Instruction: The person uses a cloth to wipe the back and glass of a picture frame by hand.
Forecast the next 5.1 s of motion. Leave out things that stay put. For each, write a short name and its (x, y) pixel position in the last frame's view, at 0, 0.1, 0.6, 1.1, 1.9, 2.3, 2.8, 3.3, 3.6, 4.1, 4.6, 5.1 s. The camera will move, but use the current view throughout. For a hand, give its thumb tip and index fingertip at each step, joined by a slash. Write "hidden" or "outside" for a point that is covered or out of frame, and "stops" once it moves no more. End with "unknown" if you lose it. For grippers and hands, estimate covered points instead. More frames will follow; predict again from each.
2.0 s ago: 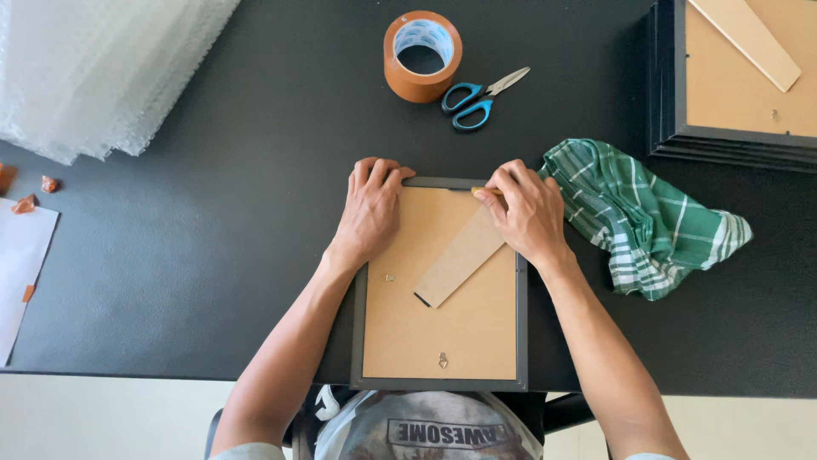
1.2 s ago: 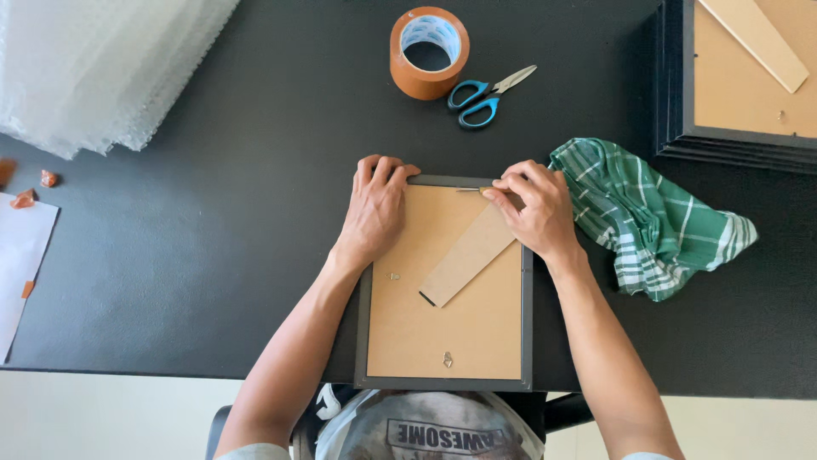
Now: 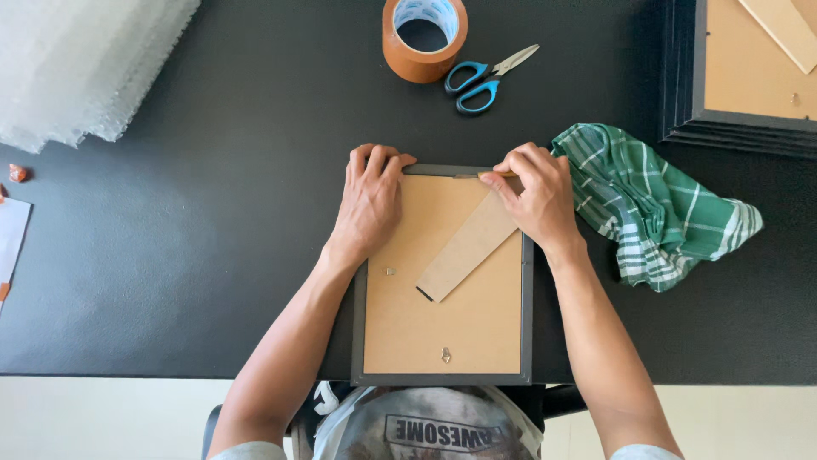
brown frame backing board with stand: (444, 273) (444, 273) (444, 273) (444, 273) (446, 270) (448, 273) (456, 282) (516, 216) (353, 110) (358, 134) (345, 142) (377, 155)
green plaid cloth: (648, 207) (648, 207) (648, 207) (648, 207) (648, 207) (648, 207) (648, 207) (648, 207) (648, 207) (648, 207) (634, 197) (703, 175)
thin wooden-handled flat tool: (494, 175) (495, 176) (497, 175) (523, 163) (609, 180) (609, 180) (609, 180) (609, 180) (592, 176) (590, 153) (546, 177) (546, 177)
left hand: (397, 180)/(411, 166) (395, 178)/(412, 165) (396, 175)/(411, 165) (397, 176)/(412, 163) (365, 263)/(358, 243) (355, 259)/(350, 235) (379, 267)/(344, 191) (418, 228)/(387, 192) (275, 161)/(266, 147) (269, 176)/(282, 165) (265, 171)/(296, 168) (321, 206)/(319, 141)
right hand: (481, 176)/(500, 174) (481, 175)/(500, 174) (486, 177)/(503, 175) (520, 156)/(524, 161) (468, 285)/(428, 262) (465, 284)/(443, 268) (496, 288)/(462, 262) (565, 253)/(534, 200) (582, 183)/(579, 165) (570, 149)/(572, 136) (590, 198)/(624, 147) (788, 232)/outside

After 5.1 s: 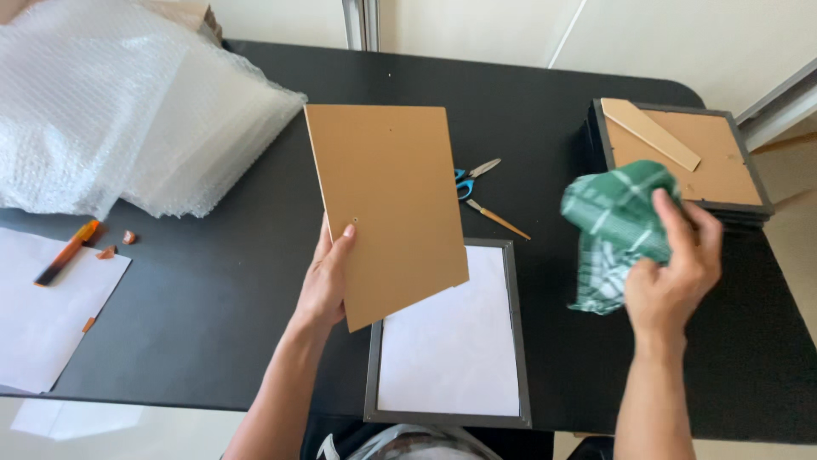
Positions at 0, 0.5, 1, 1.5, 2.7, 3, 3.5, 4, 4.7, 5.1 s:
brown frame backing board with stand: (387, 208) (460, 223) (449, 227) (454, 236) (435, 214) (433, 210) (449, 224) (444, 222) (418, 210) (425, 206)
green plaid cloth: (619, 230) (453, 259) (468, 236) (466, 202) (464, 167) (431, 205) (475, 122) (531, 130) (502, 184) (460, 217)
left hand: (351, 228)/(351, 199) (406, 205)/(397, 182) (394, 219)/(397, 207) (388, 219)/(409, 221) (366, 202)/(387, 210) (362, 210)/(375, 216) (390, 218)/(393, 205) (414, 238)/(400, 192) (391, 229)/(385, 204) (391, 228)/(383, 206)
right hand: (669, 252)/(662, 198) (451, 282)/(400, 254) (439, 287)/(405, 234) (447, 241)/(411, 209) (464, 183)/(442, 159) (382, 237)/(379, 237) (489, 139)/(466, 88) (515, 116)/(502, 69) (476, 159)/(466, 106) (418, 213)/(382, 170)

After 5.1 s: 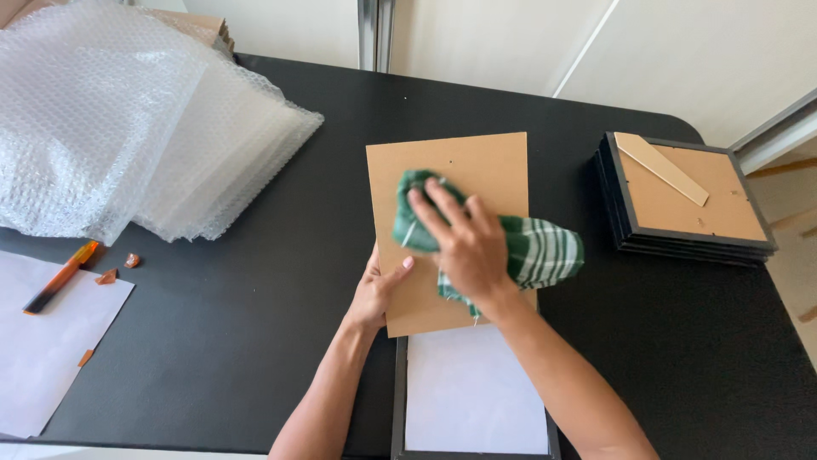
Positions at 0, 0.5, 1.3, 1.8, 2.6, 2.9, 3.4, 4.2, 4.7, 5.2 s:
brown frame backing board with stand: (454, 233) (427, 226) (383, 276) (376, 272) (338, 291) (346, 274) (339, 277) (369, 276) (364, 243) (415, 264)
green plaid cloth: (485, 243) (455, 260) (436, 266) (413, 308) (423, 290) (403, 344) (472, 309) (447, 292) (558, 283) (550, 286)
left hand: (420, 254)/(411, 231) (369, 235)/(368, 227) (320, 276)/(338, 267) (307, 282)/(332, 277) (268, 304)/(301, 300) (277, 288)/(311, 286) (266, 295)/(299, 288) (298, 288)/(326, 284) (336, 266)/(320, 267) (384, 278)/(367, 266)
right hand: (445, 238)/(414, 195) (425, 254)/(383, 222) (404, 263)/(363, 228) (381, 317)/(326, 305) (396, 282)/(356, 260) (369, 359)/(318, 364) (441, 317)/(400, 296) (409, 297)/(370, 288) (523, 268)/(521, 236) (509, 302)/(483, 256)

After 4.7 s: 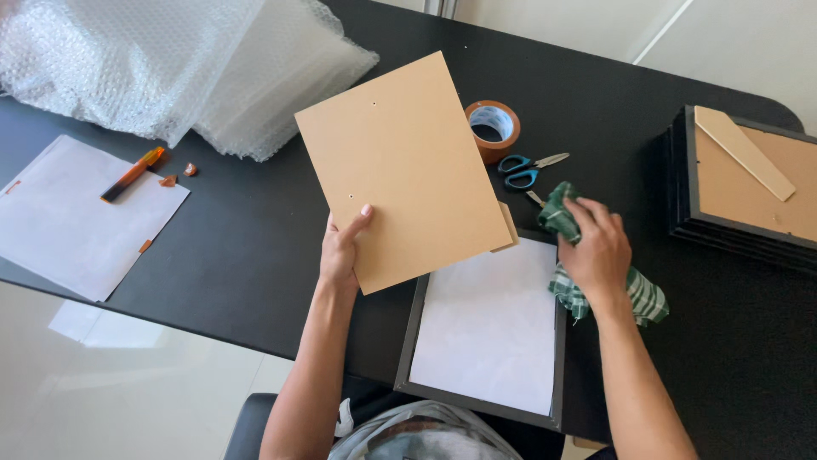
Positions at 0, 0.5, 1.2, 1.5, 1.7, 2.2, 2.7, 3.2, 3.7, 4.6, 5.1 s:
brown frame backing board with stand: (403, 175) (450, 206) (390, 220) (376, 206) (376, 206) (376, 206) (376, 206) (389, 201) (411, 198) (502, 181) (516, 167)
green plaid cloth: (597, 259) (588, 261) (588, 261) (588, 261) (588, 261) (588, 261) (588, 261) (588, 261) (588, 261) (588, 261) (620, 269)
clear bubble wrap sheet: (115, 57) (115, 57) (115, 57) (115, 57) (115, 57) outside (222, 48) stops
left hand: (373, 200)/(359, 199) (418, 220)/(403, 208) (340, 229)/(320, 226) (284, 199)/(266, 194) (202, 151)/(134, 123) (209, 113)/(211, 87) (215, 132)/(209, 93) (340, 212)/(323, 215) (357, 198)/(359, 195) (438, 193)/(450, 192) (432, 190)/(451, 182)
right hand: (563, 238)/(567, 204) (541, 267)/(522, 219) (406, 209)/(423, 190) (331, 184)/(342, 157) (251, 99)/(268, 105) (271, 51)/(280, 56) (293, 47)/(308, 64) (433, 175)/(453, 155) (463, 172)/(463, 153) (553, 258)/(550, 233) (557, 266)/(584, 227)

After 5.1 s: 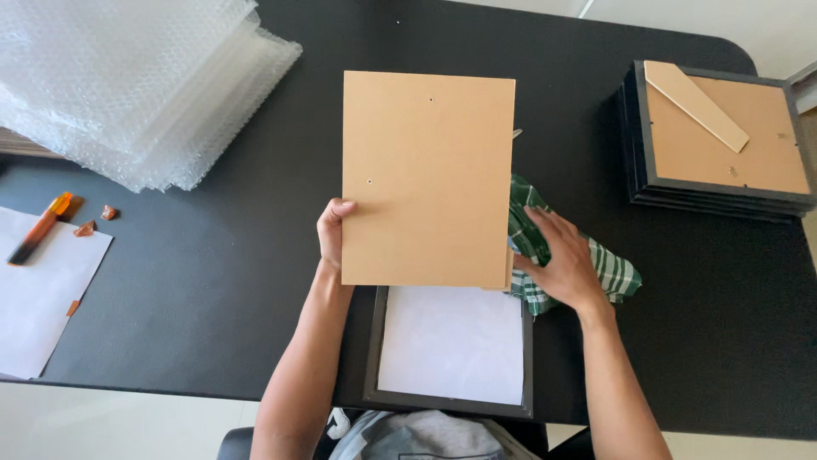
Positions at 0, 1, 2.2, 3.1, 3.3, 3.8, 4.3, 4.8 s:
brown frame backing board with stand: (428, 180) (449, 221) (421, 208) (355, 159) (341, 156) (393, 173) (418, 195) (359, 159)
green plaid cloth: (568, 253) (425, 208) (410, 204) (423, 289) (494, 249) (464, 223) (434, 181) (494, 215)
left hand: (358, 201)/(379, 187) (406, 263)/(412, 218) (352, 185)/(390, 191) (291, 179)/(338, 178) (284, 170)/(325, 167) (341, 193)/(355, 185) (360, 189)/(386, 187) (337, 192)/(331, 178)
right hand: (504, 259)/(529, 212) (400, 207)/(375, 173) (396, 196)/(363, 162) (427, 291)/(383, 263) (507, 251)/(484, 205) (472, 224)/(437, 196) (410, 176)/(377, 135) (485, 222)/(464, 187)

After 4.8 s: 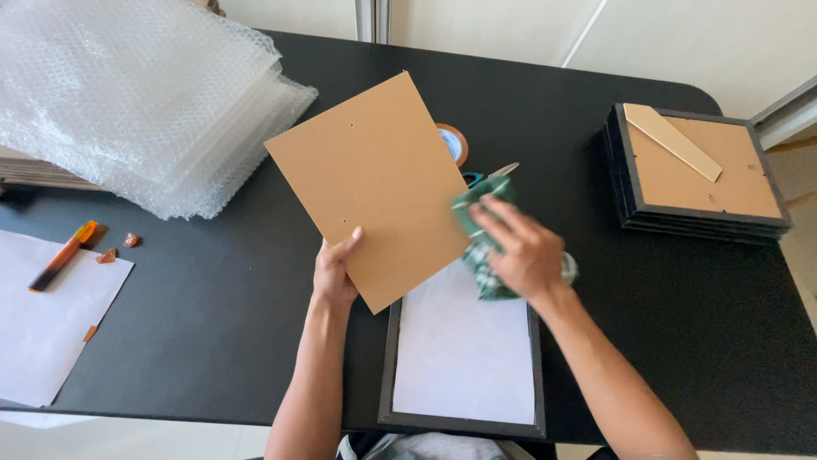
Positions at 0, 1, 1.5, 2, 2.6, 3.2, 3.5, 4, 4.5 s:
brown frame backing board with stand: (383, 189) (416, 210) (426, 209) (400, 233) (704, 270) (698, 338) (705, 330) stops
green plaid cloth: (504, 240) (574, 269) (574, 269) (574, 269) (574, 269) (574, 269) (574, 269) (558, 253) (604, 254)
left hand: (360, 219)/(353, 208) (287, 215)/(345, 200) (374, 220)/(370, 220) (352, 241)/(343, 243) (436, 266)/(436, 264) (466, 313)/(462, 278) (448, 321)/(436, 281) (429, 308)/(410, 272) (452, 308)/(422, 254)
right hand: (494, 248)/(474, 215) (486, 262)/(475, 264) (476, 280)/(486, 229) (513, 220)/(534, 182) (771, 341)/(771, 314) (748, 417)/(740, 459) (646, 364)/(652, 382) (543, 271)/(579, 230) (592, 256)/(620, 225)

